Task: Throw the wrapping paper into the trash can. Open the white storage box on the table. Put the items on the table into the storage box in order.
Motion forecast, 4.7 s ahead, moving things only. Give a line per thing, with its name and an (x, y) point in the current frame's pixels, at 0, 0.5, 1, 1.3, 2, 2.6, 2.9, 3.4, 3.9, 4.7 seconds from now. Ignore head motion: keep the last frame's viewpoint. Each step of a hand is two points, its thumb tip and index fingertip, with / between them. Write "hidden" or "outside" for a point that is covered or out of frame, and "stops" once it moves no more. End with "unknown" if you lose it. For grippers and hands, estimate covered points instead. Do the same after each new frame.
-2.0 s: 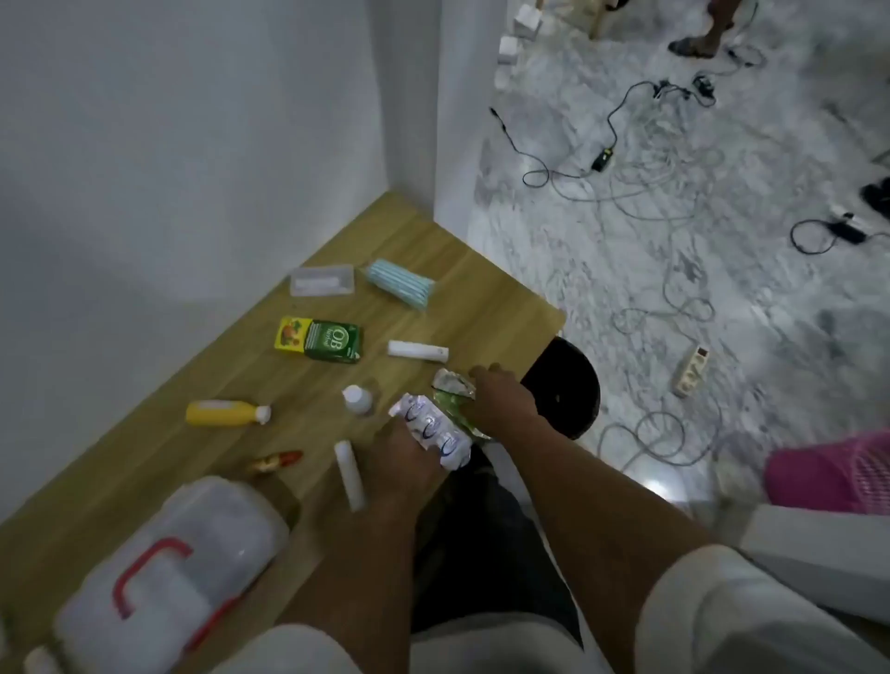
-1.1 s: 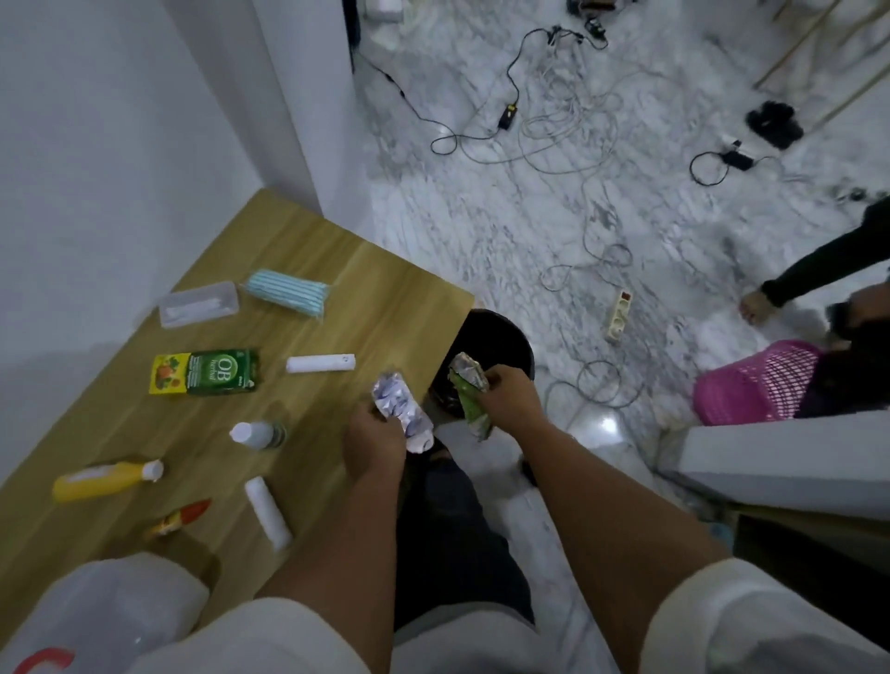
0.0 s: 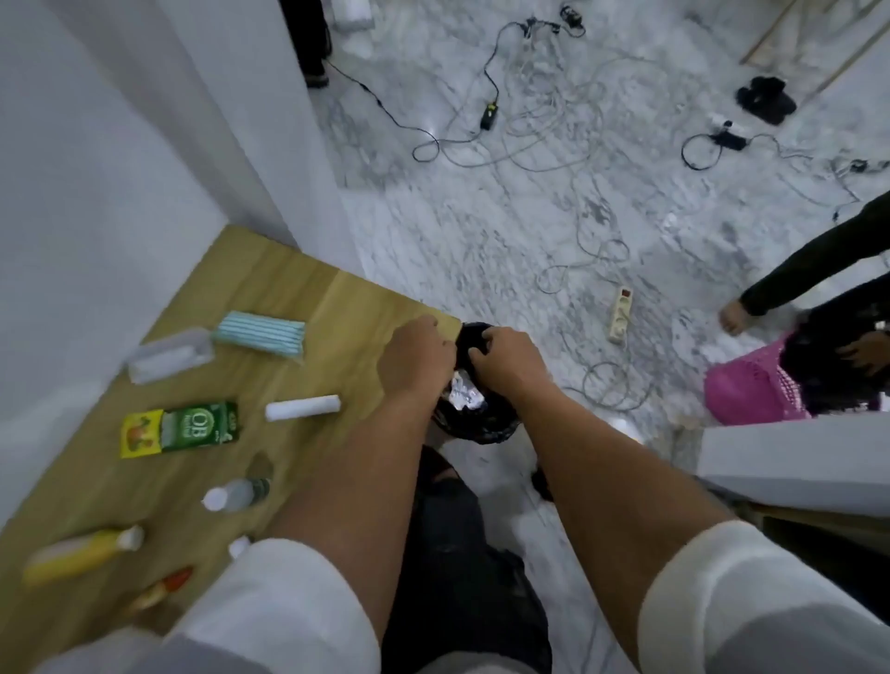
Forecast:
white storage box with red latch: (97, 653) (97, 653) (97, 653) (97, 653) (53, 614) (63, 637) (82, 646) (90, 650) outside outside
green and yellow medicine carton: (179, 428) (179, 428) (179, 428) (179, 428) (179, 428) (179, 428) (179, 428) (179, 428) (179, 428) (165, 444)
left hand: (445, 338)/(433, 317) outside outside outside outside outside outside outside outside outside
right hand: (474, 352)/(484, 362) (46, 433)/(80, 360) outside outside outside outside outside outside outside/(23, 586) (210, 448)/(205, 414)

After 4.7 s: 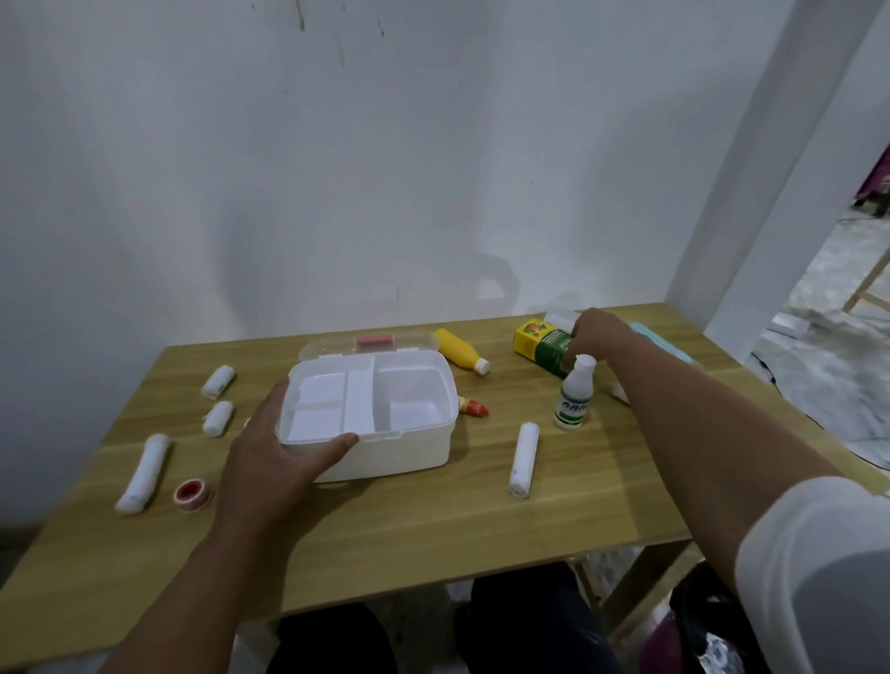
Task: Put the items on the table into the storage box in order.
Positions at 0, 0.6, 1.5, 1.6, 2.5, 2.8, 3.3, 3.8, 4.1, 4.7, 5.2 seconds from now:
green and yellow medicine carton: (545, 346) (451, 341) (395, 396) (391, 400) stops
small clear plastic case: (562, 320) (562, 320) (562, 320) (562, 320) (562, 320) (562, 320) (560, 319) (558, 326) (529, 272) (410, 380) (388, 396)
right hand: (568, 368)/(583, 352) (485, 347)/(473, 321) (394, 412)/(403, 380) (391, 418)/(402, 388) (395, 397)/(397, 359) (489, 289)/(490, 283) (573, 346)/(570, 327) (574, 344)/(576, 320) (543, 302)/(549, 262) (451, 379)/(418, 347) (394, 417)/(374, 374)

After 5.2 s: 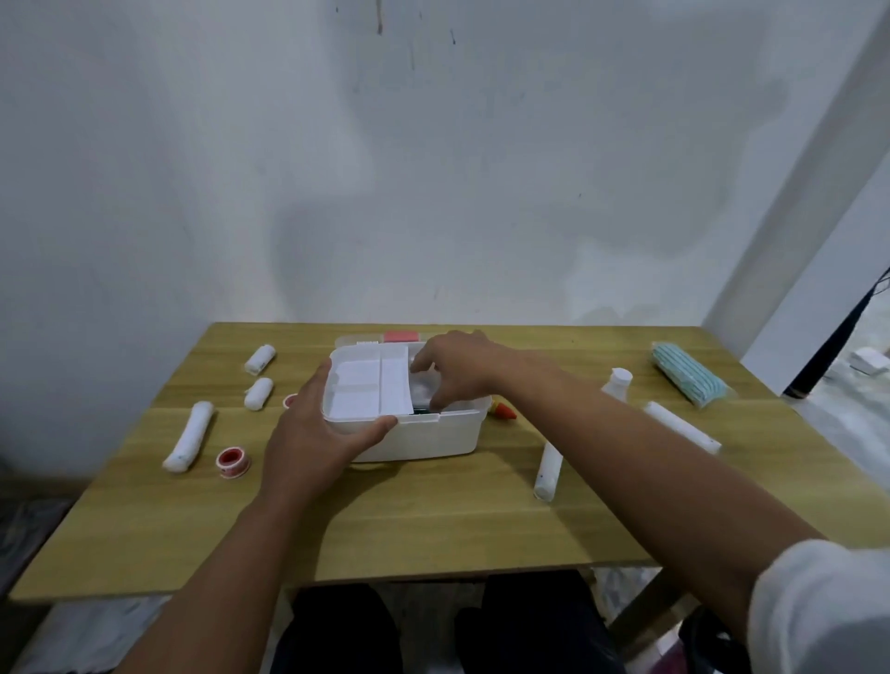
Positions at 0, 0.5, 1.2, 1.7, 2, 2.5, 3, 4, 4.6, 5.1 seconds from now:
pack of blue face masks: (690, 374) (690, 374) (690, 374) (679, 362) (683, 345) (522, 311) (452, 389) (434, 405) (423, 412) hidden
right hand: (428, 409)/(410, 366) (417, 399)/(409, 369) (519, 296)/(520, 288) (679, 391)/(689, 372) (685, 368)/(698, 361) (540, 325)/(528, 300) (469, 383)/(452, 367) (440, 411)/(430, 396) (424, 411)/(420, 409) (504, 324)/(502, 318)

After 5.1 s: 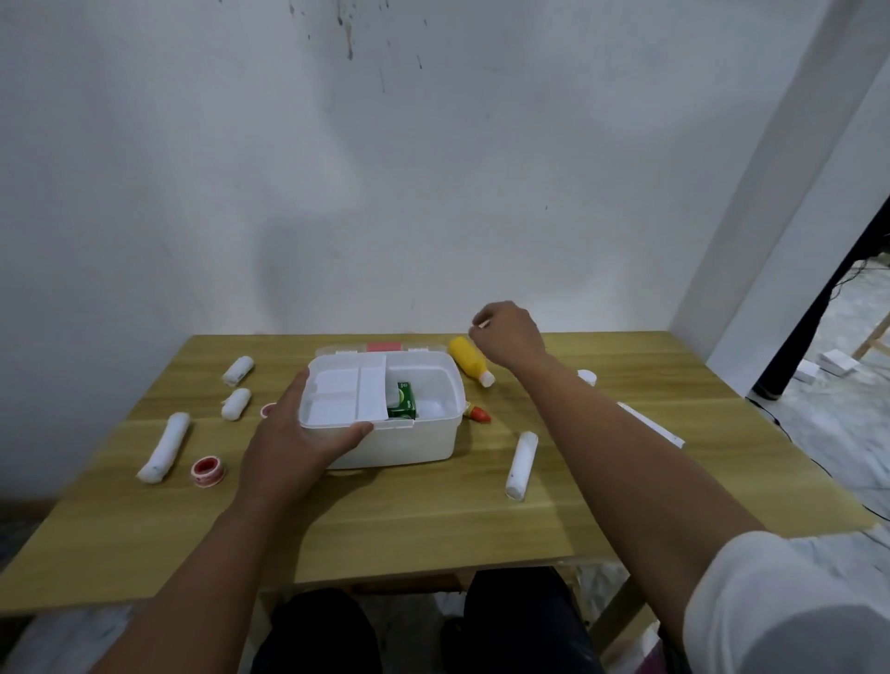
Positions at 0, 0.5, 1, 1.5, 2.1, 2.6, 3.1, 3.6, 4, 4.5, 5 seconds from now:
yellow bottle with white cap: (470, 360) (462, 357) (454, 299) (429, 376) (430, 385) stops
white bottle with green label: (585, 378) (585, 378) (585, 378) (585, 378) (585, 378) (575, 422) (434, 398) (437, 400) (448, 387) stops
small bottle with red cap: (477, 414) (477, 414) (477, 414) (477, 414) (477, 414) (477, 414) (477, 414) (477, 414) (477, 414) (482, 344) (425, 378)
right hand: (475, 331)/(474, 326) (471, 378)/(484, 386) (463, 279)/(466, 261) (422, 356)/(417, 337) (499, 335)/(507, 323) (558, 378)/(566, 369) (443, 355)/(448, 339) (432, 397)/(438, 370) (478, 375)/(481, 382) (488, 361)/(502, 349) (428, 358)/(422, 347)

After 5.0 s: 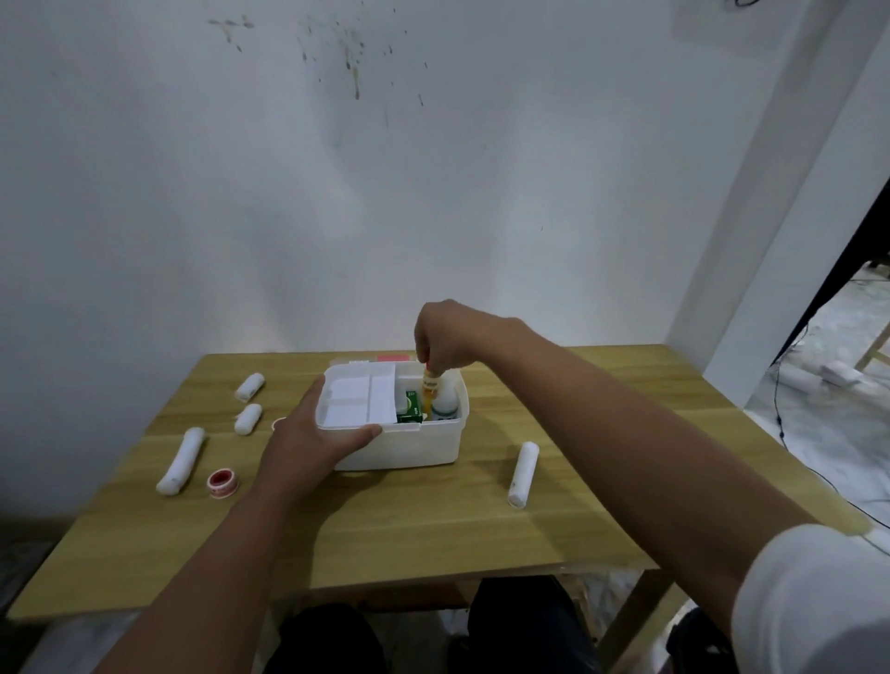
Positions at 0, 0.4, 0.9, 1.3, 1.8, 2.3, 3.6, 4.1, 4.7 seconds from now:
small bottle with red cap: (430, 391) (422, 414) (434, 414) hidden hidden hidden hidden hidden hidden
long white wrapped roll: (639, 434) (639, 434) (644, 437) (646, 439) (556, 473) (534, 464) (462, 369) (468, 386) (465, 396)
long white wrapped roll: (523, 474) (523, 474) (523, 474) (523, 474) (523, 474) (519, 471) (444, 371) (450, 387) (443, 394)
left hand: (381, 427)/(333, 369) (381, 425)/(340, 368) (386, 424)/(338, 370) (394, 415)/(342, 365) (395, 418)/(351, 367) stops
right hand: (433, 371)/(426, 362) (431, 398)/(419, 397) (429, 376)/(422, 364) (618, 428)/(625, 417) (533, 455)/(556, 452) (499, 462)/(514, 445) (437, 387)/(454, 349) (441, 396)/(451, 371) (458, 399)/(464, 392)

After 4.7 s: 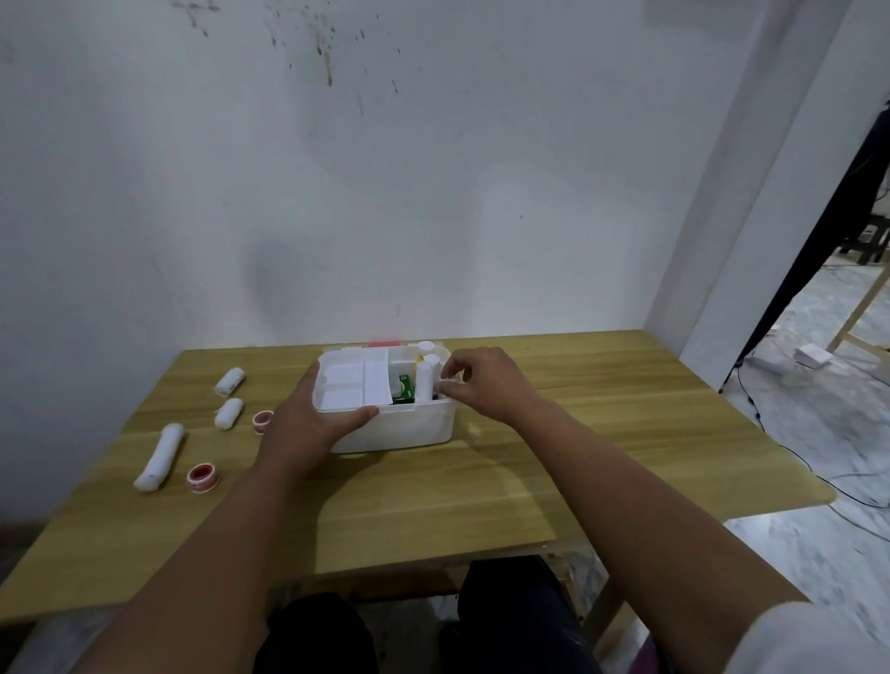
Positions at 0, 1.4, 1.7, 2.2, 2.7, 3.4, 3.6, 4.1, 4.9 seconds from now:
white storage box with red latch: (385, 399) (385, 399) (388, 396) (419, 390) (430, 389) stops
long white wrapped roll: (444, 382) (445, 388) (461, 384) (486, 378) stops
long white wrapped roll: (424, 382) (426, 388) (448, 376) stops
small white gauze roll: (228, 413) (228, 413) (228, 413) (228, 413) hidden hidden hidden (332, 328) (380, 370)
small white gauze roll: (229, 382) (229, 382) (229, 382) (229, 382) (229, 382) (246, 372) (257, 374) (349, 326) (394, 367)
left hand: (374, 406)/(333, 357) (377, 407)/(333, 355) (380, 405)/(339, 351) (404, 416)/(375, 351) (242, 392)/(225, 384) (249, 369)/(227, 384) (262, 370)/(240, 382) (349, 340)/(335, 326) (385, 348)/(375, 342)
right hand: (439, 387)/(445, 380) (419, 375)/(424, 370) (417, 386)/(444, 343) (441, 401)/(468, 341) (457, 400)/(478, 341) (456, 399)/(474, 340) (456, 399)/(476, 339) (458, 399)/(479, 341) (460, 406)/(482, 341)

